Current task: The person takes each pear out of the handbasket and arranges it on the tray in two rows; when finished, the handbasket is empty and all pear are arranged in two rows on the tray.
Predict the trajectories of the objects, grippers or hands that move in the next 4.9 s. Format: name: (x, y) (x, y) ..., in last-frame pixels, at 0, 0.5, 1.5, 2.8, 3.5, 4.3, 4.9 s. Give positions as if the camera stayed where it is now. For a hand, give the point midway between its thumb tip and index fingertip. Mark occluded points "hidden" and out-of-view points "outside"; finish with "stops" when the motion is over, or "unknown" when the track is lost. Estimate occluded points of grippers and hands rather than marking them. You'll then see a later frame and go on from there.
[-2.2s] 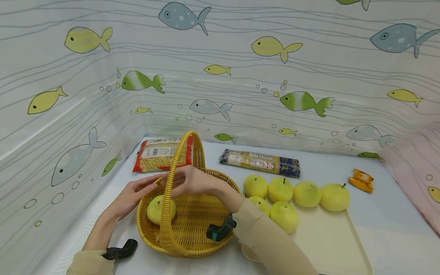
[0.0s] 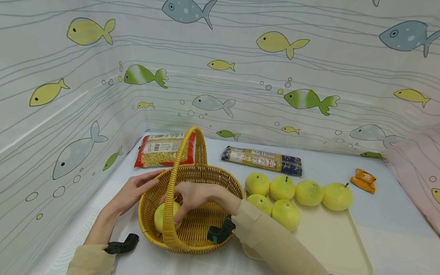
yellow-green pear: (168, 217) (170, 212) (182, 198) (240, 190) (260, 179) (281, 172) (300, 165)
right hand: (161, 215) (165, 214) (173, 197) (234, 186) (256, 175) (277, 167) (299, 161)

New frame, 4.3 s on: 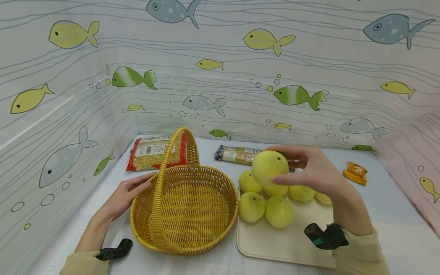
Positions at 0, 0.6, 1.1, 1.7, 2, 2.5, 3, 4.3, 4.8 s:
yellow-green pear: (270, 170) (289, 161) (304, 175) (317, 187) (319, 191) (316, 199) (314, 210) (311, 221) (310, 217)
right hand: (267, 164) (289, 157) (305, 171) (317, 184) (318, 187) (315, 196) (312, 206) (311, 218) (313, 215)

